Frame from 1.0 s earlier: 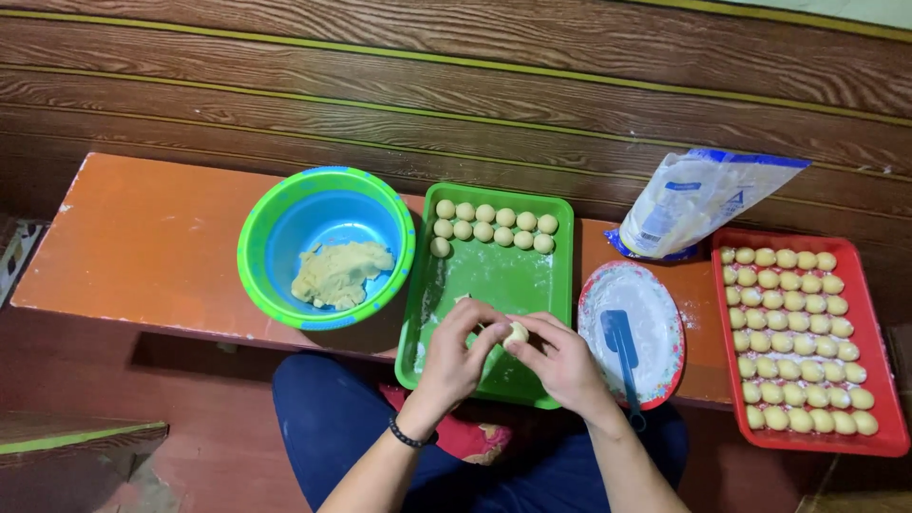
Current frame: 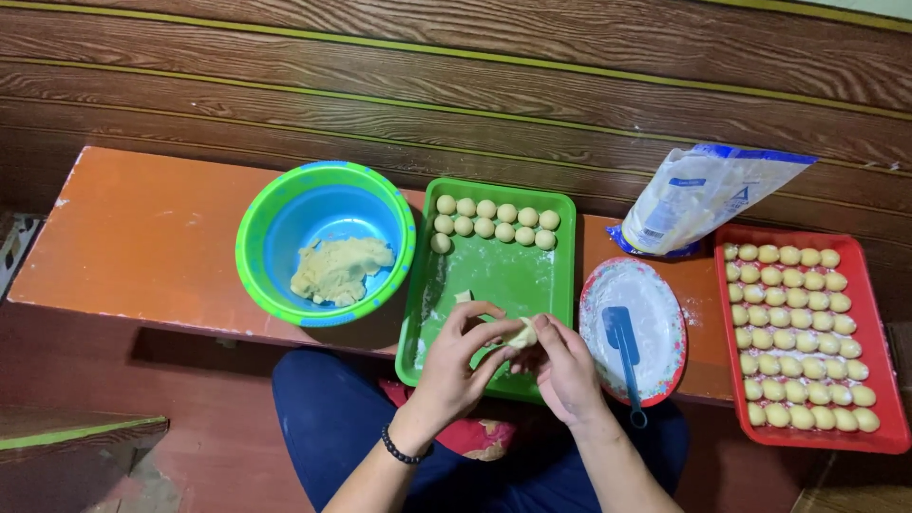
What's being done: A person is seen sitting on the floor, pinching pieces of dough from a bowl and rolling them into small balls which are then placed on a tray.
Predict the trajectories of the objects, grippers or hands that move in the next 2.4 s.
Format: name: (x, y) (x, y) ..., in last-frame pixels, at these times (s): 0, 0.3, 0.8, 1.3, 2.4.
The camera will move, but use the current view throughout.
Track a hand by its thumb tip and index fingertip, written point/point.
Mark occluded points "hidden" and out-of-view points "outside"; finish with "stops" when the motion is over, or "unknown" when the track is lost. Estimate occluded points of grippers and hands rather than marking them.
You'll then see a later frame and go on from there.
small pale yellow dough piece: (523, 335) (514, 334) (497, 350) (515, 377) (498, 373)
left hand: (508, 351)/(516, 326) (500, 341)/(501, 336) (468, 301)/(518, 284) (504, 323)/(535, 302) (472, 315)/(518, 300)
right hand: (540, 321)/(518, 325) (526, 335)/(511, 325) (493, 356)/(502, 343) (519, 341)/(526, 297) (482, 368)/(483, 303)

